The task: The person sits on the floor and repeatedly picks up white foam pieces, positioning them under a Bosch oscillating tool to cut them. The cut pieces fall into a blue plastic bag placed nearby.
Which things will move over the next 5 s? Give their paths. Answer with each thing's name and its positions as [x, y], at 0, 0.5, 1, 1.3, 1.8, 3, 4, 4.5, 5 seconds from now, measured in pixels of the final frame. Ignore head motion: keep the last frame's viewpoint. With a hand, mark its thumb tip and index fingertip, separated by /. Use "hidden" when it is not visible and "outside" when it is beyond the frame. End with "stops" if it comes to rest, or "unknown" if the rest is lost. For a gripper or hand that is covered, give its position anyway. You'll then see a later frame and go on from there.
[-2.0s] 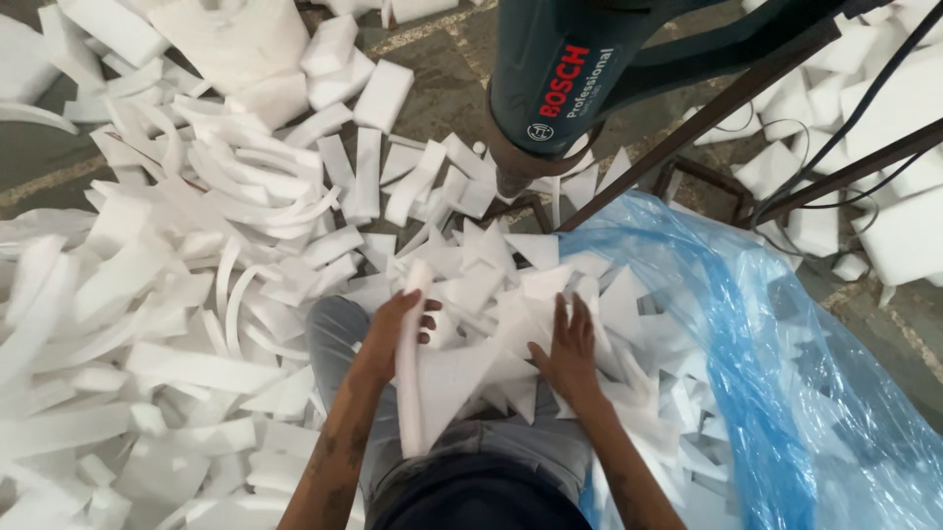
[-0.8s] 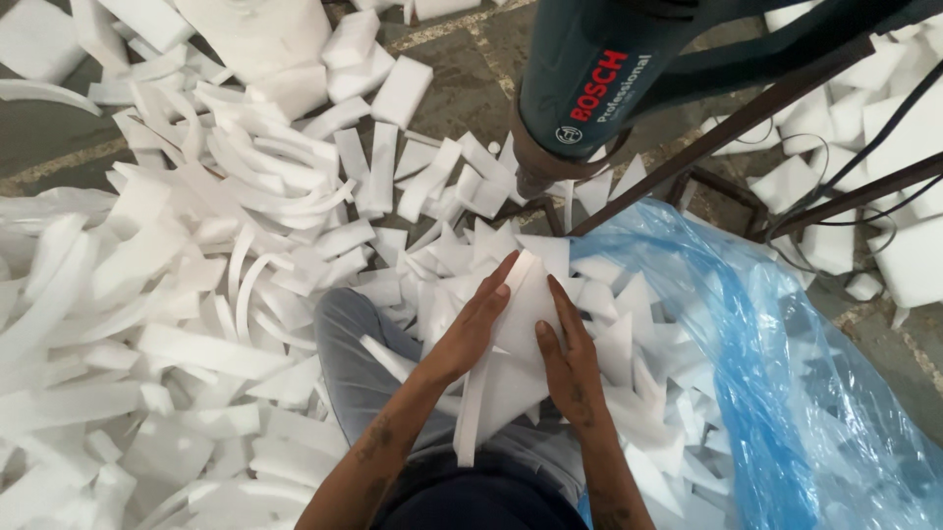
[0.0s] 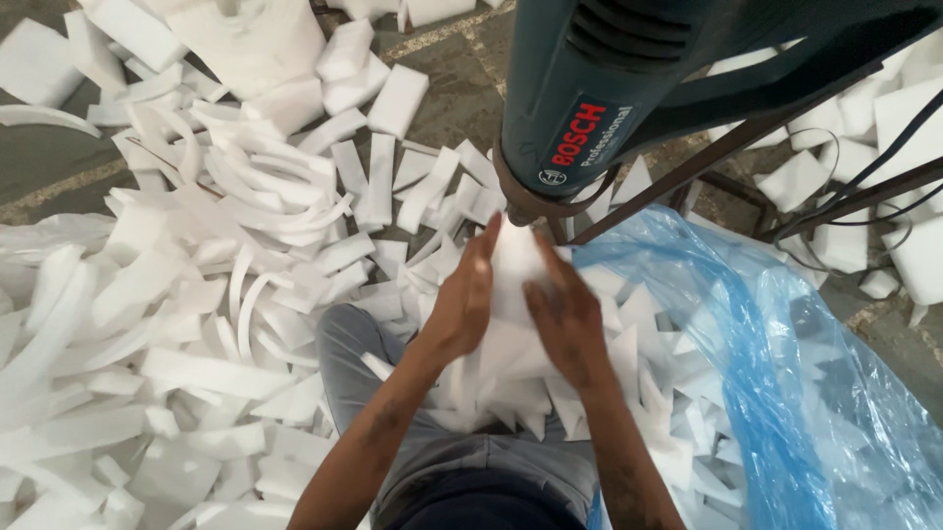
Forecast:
white foam strip with triangular side: [479, 346] [494, 366] [493, 266] [507, 279] [551, 324] [491, 281] [498, 331] [492, 361] [506, 363]
white foam triangle: [516, 280] [511, 320] [525, 303] [493, 318] [521, 334] [477, 287] hidden hidden hidden
left hand: [481, 259]/[492, 218] [502, 330]/[480, 273] [512, 332]/[515, 333] [474, 313]/[483, 298] [513, 337]/[509, 294] [468, 267]/[473, 226] [470, 345]/[481, 318] [467, 359]/[473, 310] [490, 376]/[499, 319]
right hand: [529, 287]/[545, 239] [518, 336]/[537, 292] [536, 323]/[537, 322] [591, 319]/[581, 301] [580, 304]/[604, 264] [533, 238]/[512, 219] [544, 316]/[508, 312] [521, 350]/[531, 292] [549, 345]/[554, 286]

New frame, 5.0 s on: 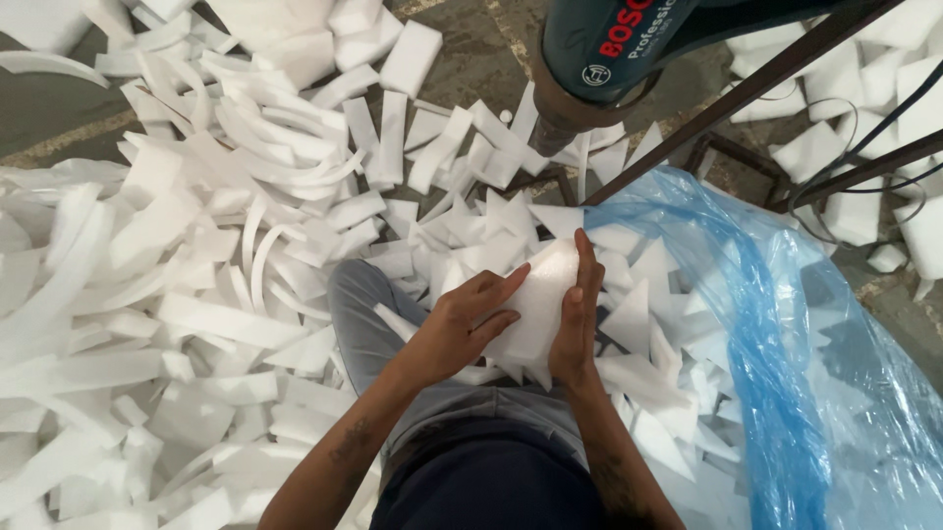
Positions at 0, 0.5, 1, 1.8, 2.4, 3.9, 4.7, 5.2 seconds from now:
white foam strip with triangular side: [533, 309] [527, 306] [512, 220] [512, 298] hidden hidden hidden hidden
white foam triangle: hidden hidden hidden hidden hidden [511, 310] [518, 328] [515, 323]
left hand: [517, 321]/[528, 265] [510, 309]/[522, 266] [498, 211]/[508, 166] [495, 306]/[494, 265] outside [456, 267]/[486, 260] [483, 273]/[511, 295] [487, 273]/[512, 255]
right hand: [578, 290]/[581, 236] [567, 274]/[560, 238] [562, 181]/[540, 156] [535, 266]/[535, 240] [542, 300]/[560, 275] [504, 338]/[523, 308] [517, 369]/[523, 332] [525, 340]/[533, 287]

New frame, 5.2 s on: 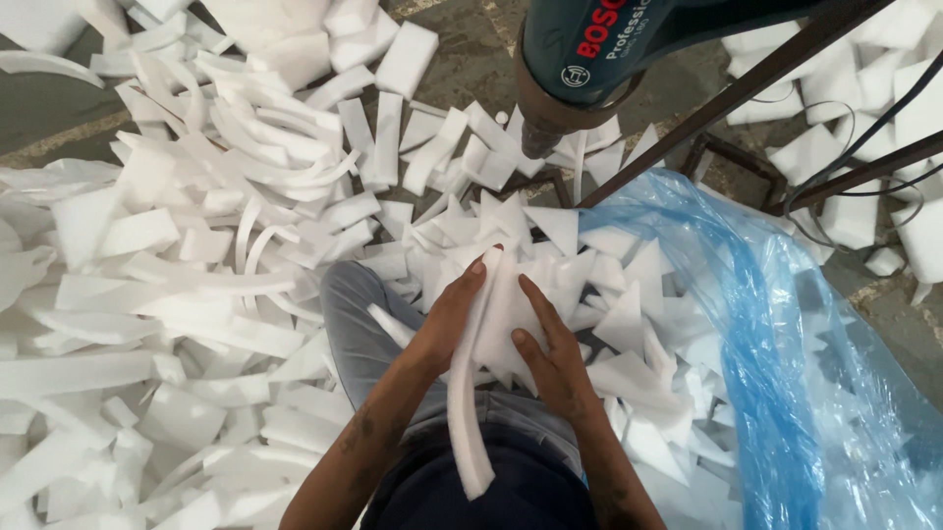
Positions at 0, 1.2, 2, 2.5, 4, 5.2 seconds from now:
curved white foam strip: [463, 380] [480, 269] [495, 277] [426, 314] [471, 352] [464, 296]
white foam triangle: [504, 317] [516, 219] [494, 292] [466, 331] [499, 387] [501, 326]
white foam triangle: hidden hidden hidden [558, 294] [515, 309] [516, 243]
left hand: [477, 266]/[502, 249] [455, 135]/[523, 125] [412, 233]/[435, 220] [420, 251]/[438, 250] [489, 277]/[500, 241] [479, 220]/[500, 172]
right hand: [514, 333]/[523, 281] [525, 222]/[539, 174] [509, 308]/[524, 270] [556, 290]/[569, 268] [523, 324]/[539, 270] [517, 261]/[543, 207]

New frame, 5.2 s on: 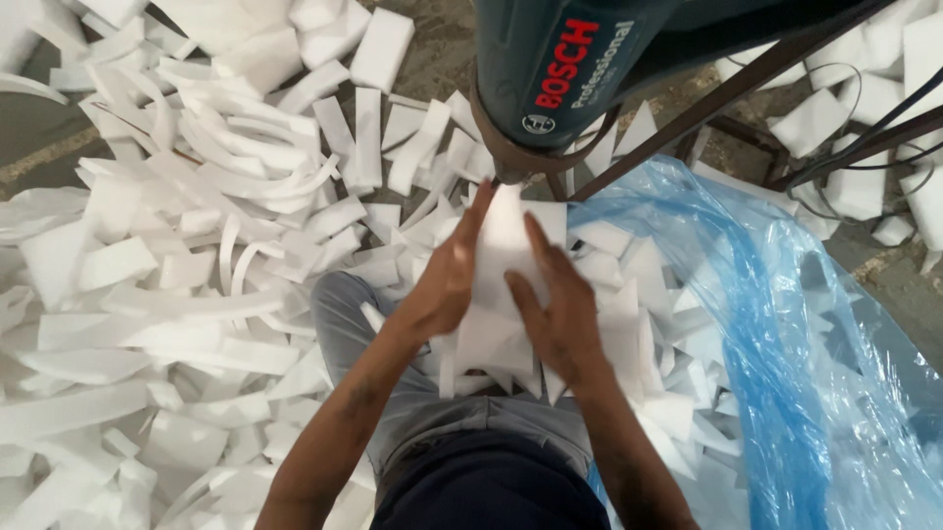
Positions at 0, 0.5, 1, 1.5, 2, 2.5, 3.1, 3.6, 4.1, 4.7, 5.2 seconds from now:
curved white foam strip: [454, 317] [456, 364] [482, 219] [559, 292] [546, 324] [532, 334] [531, 295] [522, 234] [521, 319] [499, 286] [531, 336]
white foam triangle: [494, 346] [480, 387] [461, 248] [519, 271] hidden hidden hidden hidden hidden hidden hidden
white foam triangle: [504, 258] [499, 294] [516, 275] [493, 327] [512, 341] [508, 348] [498, 311] [489, 235] [501, 326] [492, 330] [485, 333]
left hand: [460, 245]/[484, 181] [494, 306]/[470, 240] [514, 322]/[508, 307] [475, 302]/[470, 277] [502, 331]/[501, 279] [504, 336]/[515, 289] [491, 283]/[502, 245] [479, 196]/[487, 153] [496, 330]/[512, 292] [473, 315]/[455, 242] [442, 314]/[470, 288]
right hand: [507, 273]/[531, 215] [503, 316]/[519, 268] [538, 286]/[534, 280] [581, 290]/[576, 265] [574, 302]/[573, 246] [561, 309]/[547, 254] [555, 245]/[521, 219] [547, 167]/[524, 151] [551, 301]/[533, 242] [548, 275]/[507, 274] [550, 281]/[535, 248]

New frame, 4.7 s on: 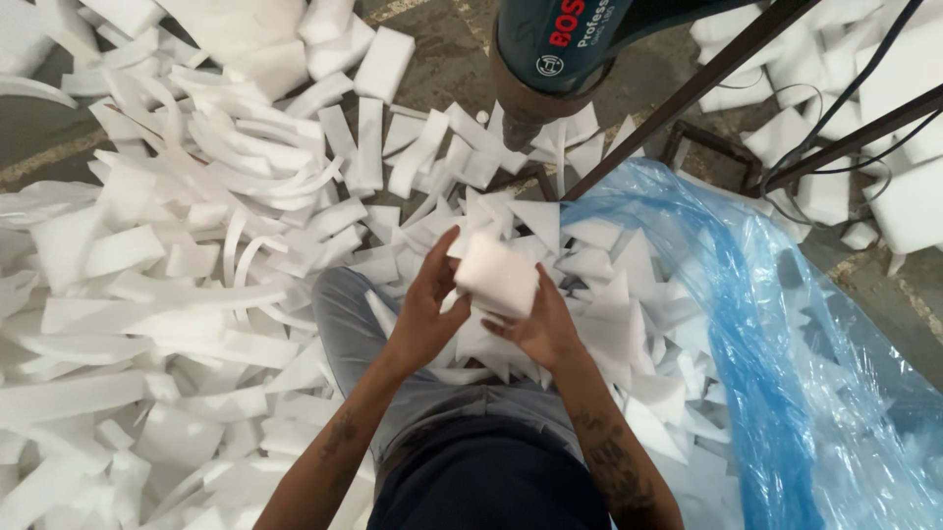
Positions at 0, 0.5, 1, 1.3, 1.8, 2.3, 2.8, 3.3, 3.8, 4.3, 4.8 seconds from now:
curved white foam strip: [497, 275] [528, 321] [533, 315] [534, 315] [526, 303] [524, 303] [526, 241] [519, 219] [511, 296] [541, 292] hidden
white foam triangle: [491, 314] [484, 319] [504, 319] [507, 324] [504, 318] [504, 318] [495, 250] [495, 228] [493, 304] hidden hidden
left hand: [473, 299]/[457, 230] [444, 298]/[470, 274] [491, 305]/[504, 267] [498, 309]/[515, 269] [492, 302]/[506, 263] [494, 295]/[508, 259] [484, 220]/[492, 190] [484, 197]/[492, 158] [485, 281]/[481, 244] [443, 268]/[437, 258] [469, 306]/[454, 301]
right hand: [543, 267]/[503, 269] [545, 267]/[531, 240] [556, 285]/[551, 241] [562, 278]/[553, 235] [550, 262]/[538, 227] [551, 259]/[527, 237] [546, 189]/[512, 171] [525, 178]/[528, 148] [538, 258]/[524, 235] [555, 321]/[551, 310] [810, 342]/[758, 272]

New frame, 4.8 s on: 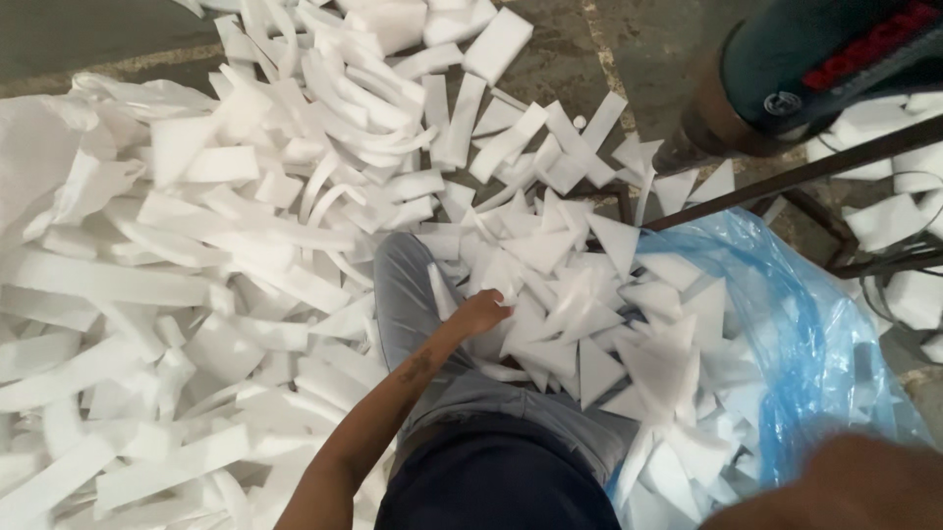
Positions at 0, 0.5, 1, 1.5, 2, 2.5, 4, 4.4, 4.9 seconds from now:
curved white foam strip: hidden hidden [443, 232] [442, 236] [488, 361] [513, 370] [550, 269] [506, 349] [530, 300]
white foam triangle: hidden hidden hidden [548, 365] [569, 329] [567, 333] [600, 238] [560, 310] [549, 320]
left hand: [520, 307]/[504, 297] [441, 223]/[426, 191] [432, 203]/[431, 194] [437, 162]/[455, 153] [522, 266]/[546, 272] [561, 279]/[577, 270] [568, 144]/[621, 152] [554, 283]/[565, 226] [495, 230]/[491, 232]
right hand: [918, 460]/[878, 369] [544, 382]/[549, 335] [588, 372]/[596, 349] [558, 392]/[559, 362] [580, 343]/[586, 301] [573, 344]/[591, 302] [606, 240]/[636, 198] [551, 327]/[583, 276] [561, 323]/[564, 297]

